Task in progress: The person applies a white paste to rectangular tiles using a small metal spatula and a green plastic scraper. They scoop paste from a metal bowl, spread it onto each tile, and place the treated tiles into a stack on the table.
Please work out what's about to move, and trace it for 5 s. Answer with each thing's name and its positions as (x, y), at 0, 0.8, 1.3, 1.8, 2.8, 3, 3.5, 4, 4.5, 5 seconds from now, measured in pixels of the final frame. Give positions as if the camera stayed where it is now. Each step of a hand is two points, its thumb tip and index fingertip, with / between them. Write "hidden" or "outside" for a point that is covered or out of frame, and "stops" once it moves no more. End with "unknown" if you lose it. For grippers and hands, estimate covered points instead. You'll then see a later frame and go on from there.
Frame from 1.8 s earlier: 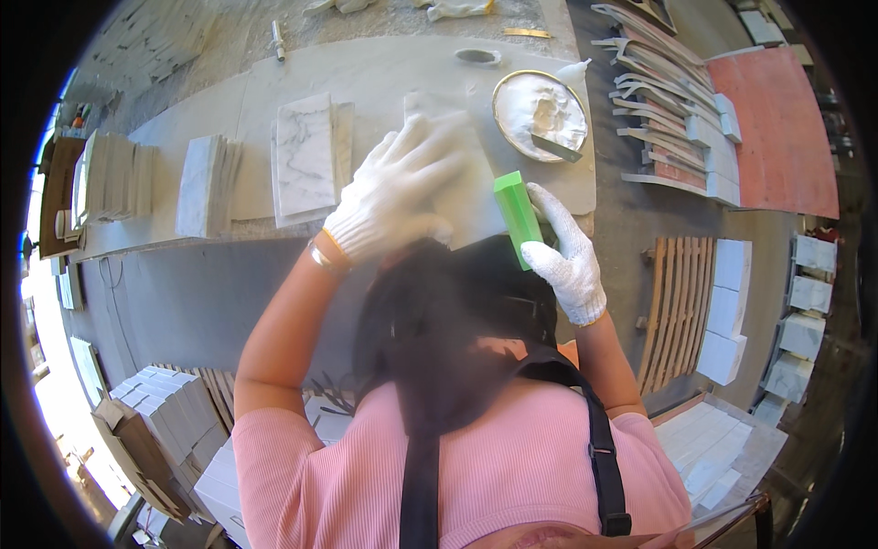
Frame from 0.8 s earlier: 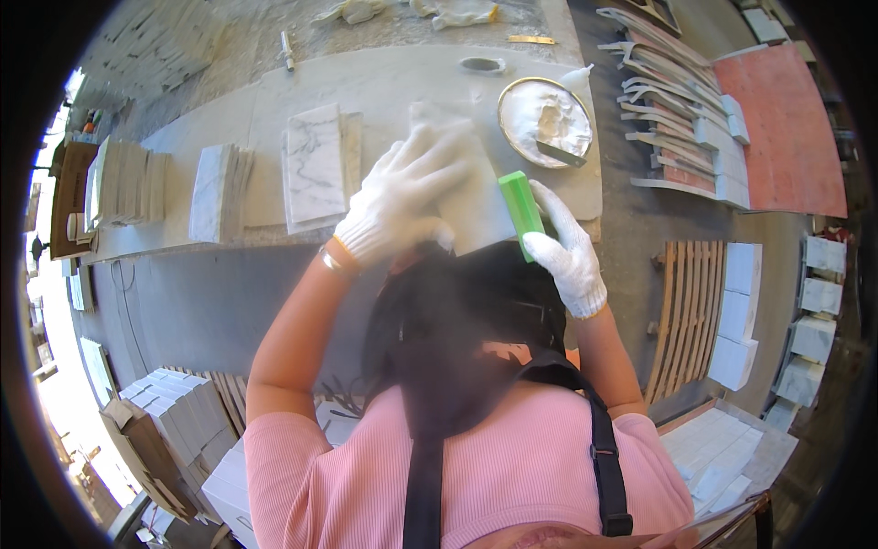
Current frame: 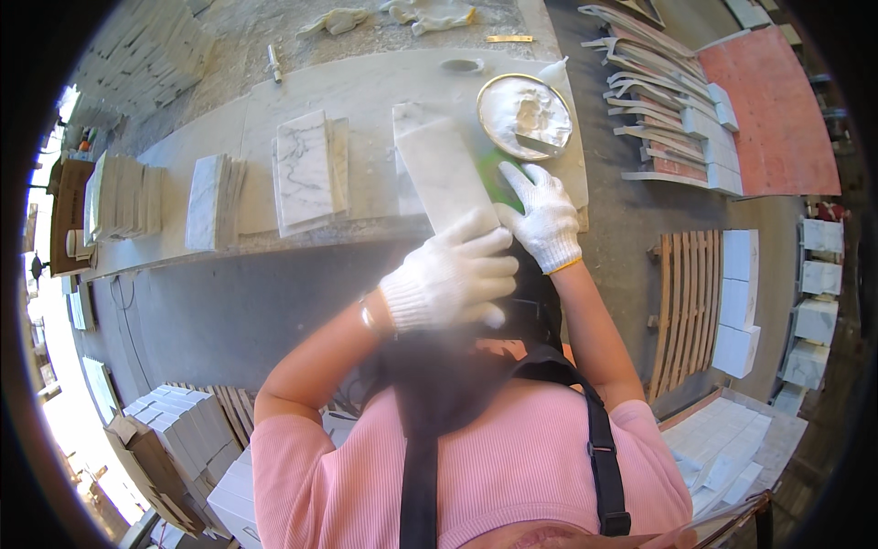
small grey-white sandpaper piece: (461, 65) (461, 65) (461, 65) (461, 65) (423, 175) (423, 183) (414, 181) (419, 174) (459, 195) (448, 240)
left hand: (492, 316)/(505, 273) (440, 254)/(421, 172) (438, 247)/(423, 171) (447, 262)/(406, 172) (458, 239)/(412, 144) (459, 239)/(413, 145) (456, 235)/(413, 143) (454, 234)/(412, 142) (445, 230)/(412, 146) (438, 227)/(410, 145)
right hand: (499, 209)/(507, 166) (523, 233)/(484, 205) (494, 249)/(451, 235) (502, 103)/(489, 81) (457, 186)/(428, 175) (454, 198)/(424, 179) (452, 195)/(424, 182) (463, 182)/(430, 174) (488, 211)/(457, 201) (479, 242)/(450, 234)

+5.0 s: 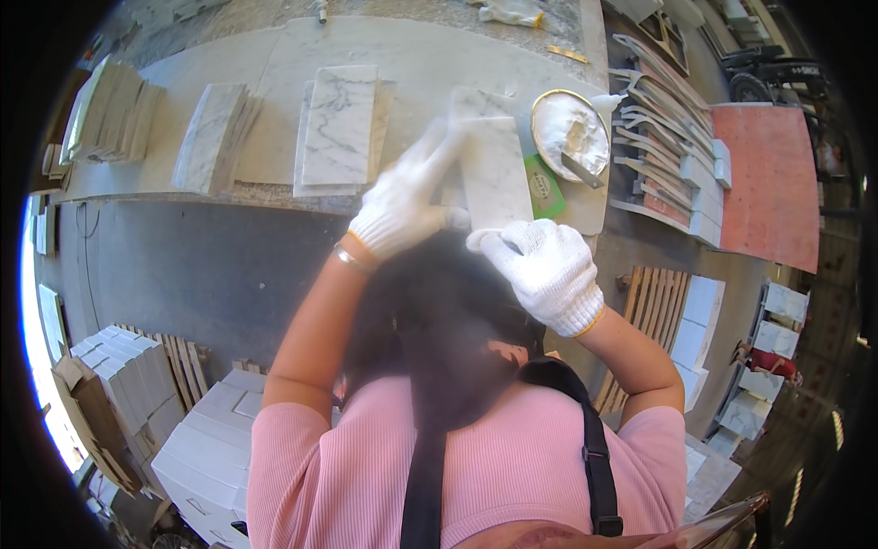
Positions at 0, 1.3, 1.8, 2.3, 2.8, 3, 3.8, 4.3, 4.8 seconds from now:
white marble tile: (494, 181) (492, 181) (487, 178) (483, 238) (484, 256) (469, 250) (326, 125) stops
grey-veined marble tile: (481, 107) (481, 107) (481, 107) (481, 107) (481, 107) (481, 107) (481, 107) (481, 107) (471, 160)
small grey-white sandpaper piece: (479, 240) (545, 67) stops
left hand: (463, 222)/(457, 130) (431, 217)/(431, 209) (478, 230)/(478, 226) (477, 261)/(479, 239) (480, 282)/(475, 253) (461, 273)/(455, 240) (300, 113)/(297, 92) (397, 178)/(390, 141) (425, 189)/(425, 187)
right hand: (510, 249)/(484, 235) (545, 102)/(546, 79) (516, 221)/(508, 200) (508, 270)/(505, 249) (541, 195)/(553, 160) (511, 202)/(540, 156) (544, 235)/(550, 204) (507, 224)/(514, 194) (476, 255)/(471, 217)

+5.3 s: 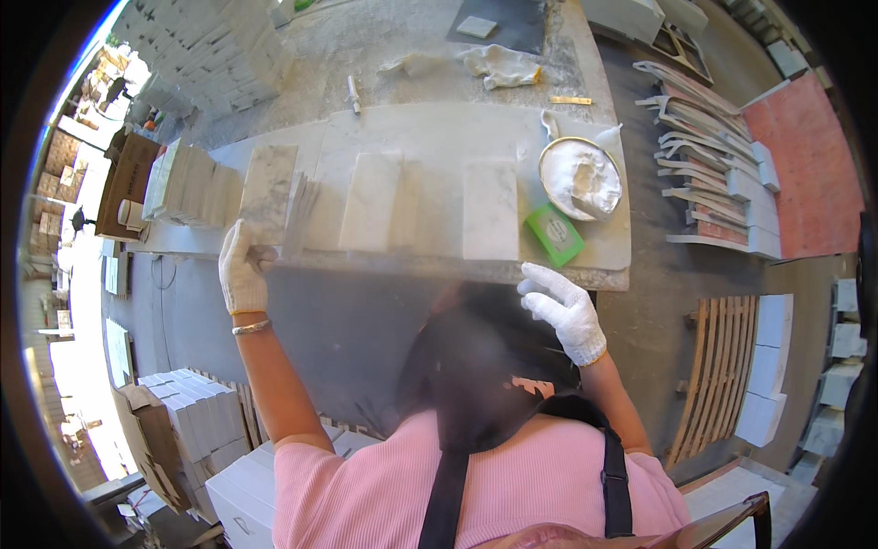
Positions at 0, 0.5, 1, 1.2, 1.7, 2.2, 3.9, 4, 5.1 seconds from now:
white marble tile: (491, 210) (491, 210) (491, 210) (491, 210) (491, 210) (491, 210) (513, 295) (512, 296) (548, 257)
left hand: (242, 224)/(255, 227) (247, 224)/(242, 218) (289, 203)/(271, 181) (472, 268)/(473, 220) (513, 182)/(507, 144) (460, 269)/(457, 237) (450, 265)/(476, 262) (452, 269)/(476, 264) (551, 247)/(549, 237)
right hand: (529, 300)/(526, 268) (534, 276)/(535, 246) (533, 278)/(535, 246) (534, 280)/(538, 248) (543, 287)/(549, 255) (524, 286)/(526, 256) (570, 289)/(556, 260) (571, 287)/(556, 259) (590, 244)/(592, 208)

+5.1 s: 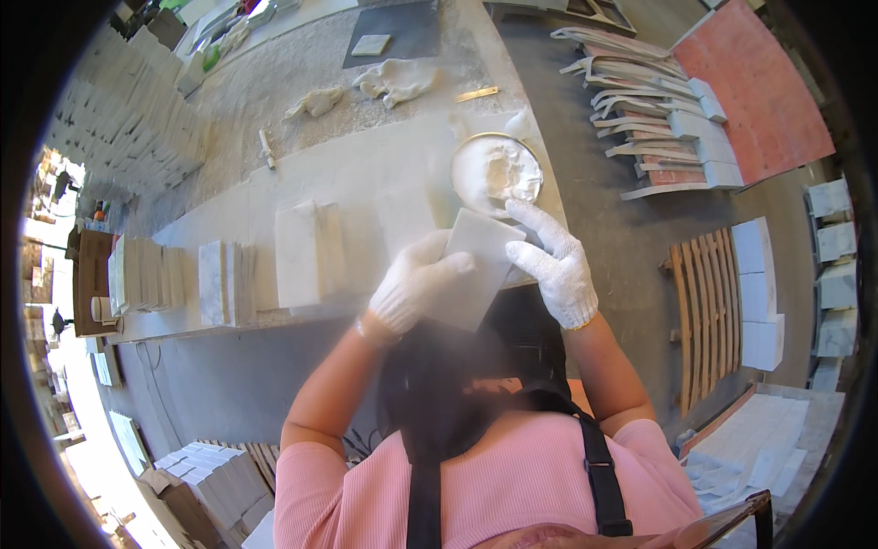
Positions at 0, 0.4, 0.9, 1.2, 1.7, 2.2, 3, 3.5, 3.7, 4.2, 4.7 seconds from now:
white marble tile: (473, 269) (470, 240) (467, 236) (470, 236) (479, 223) stops
small metal spatula: hidden hidden (516, 193) (521, 176) (526, 172) (523, 171) (523, 167) (535, 169) (526, 166) (527, 162) (523, 158)
left hand: (472, 259)/(473, 246) (468, 230)/(470, 220) (469, 234)/(471, 221) (467, 237)/(469, 224) (478, 220)/(481, 211) stops
right hand: (513, 246)/(508, 206) (525, 212)/(533, 191) (537, 199)/(534, 188) (537, 179)/(531, 175) (545, 177)/(536, 168) (548, 181)/(540, 169) (554, 183)/(547, 170) (564, 182)/(555, 172) (545, 177)/(538, 166) stops

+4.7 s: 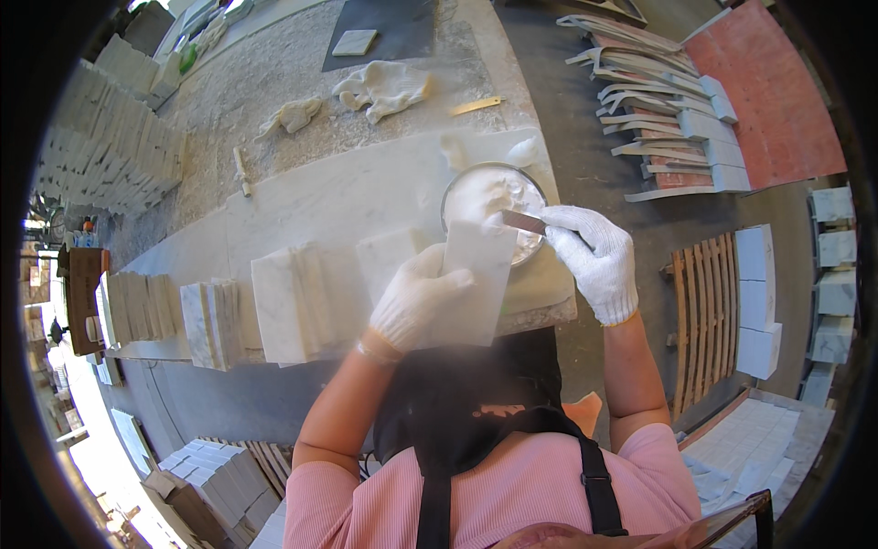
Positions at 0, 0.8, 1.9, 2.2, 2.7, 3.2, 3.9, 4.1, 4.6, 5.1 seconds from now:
small white squeeze bottle: (523, 151) (523, 151) (562, 155) (558, 226) (554, 232) (551, 232) (544, 232) (545, 231) (532, 140) (515, 144)
right hand: (554, 228)/(549, 210) (571, 237)/(557, 220) (555, 178)/(550, 149) (557, 238)/(550, 213) (552, 245)/(544, 224) (550, 251)/(544, 223) (546, 242)/(538, 226) (548, 241)/(540, 219) (534, 151)/(534, 131) (547, 165)/(549, 146)

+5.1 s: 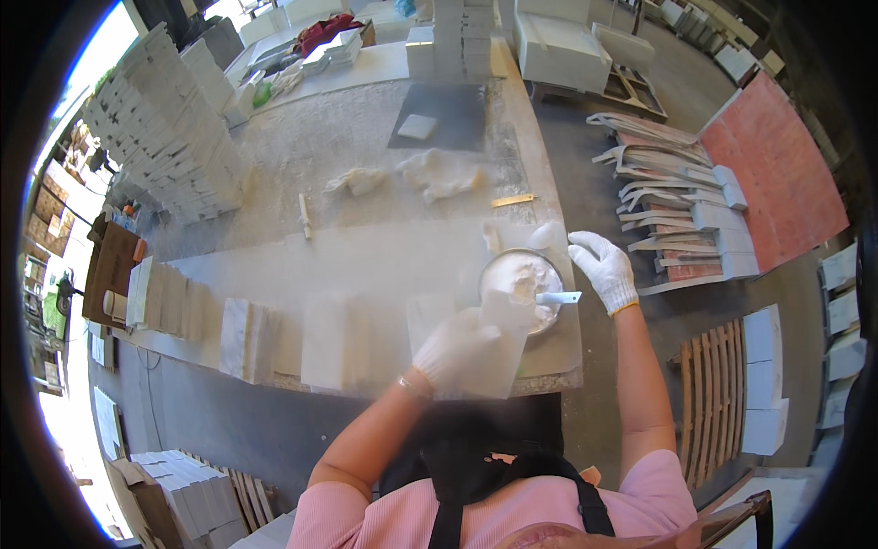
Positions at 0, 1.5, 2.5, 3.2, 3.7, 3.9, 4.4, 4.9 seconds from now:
white marble tile: (495, 346) (492, 341) (434, 348) (444, 359) stops
small metal spatula: (557, 298) (547, 290) (551, 353) (506, 353) (476, 350) (478, 357) (477, 348) (477, 345)
left hand: (497, 334)/(498, 324) (495, 324)/(493, 318) (437, 345)/(437, 321) (451, 387)/(450, 337) stops
right hand: (567, 254)/(570, 238) (562, 302)/(562, 287) (554, 363)/(554, 354) (520, 364)/(523, 343) (497, 359)/(496, 340) (498, 369)/(498, 350) (499, 361)/(497, 341) (500, 355)/(496, 336)

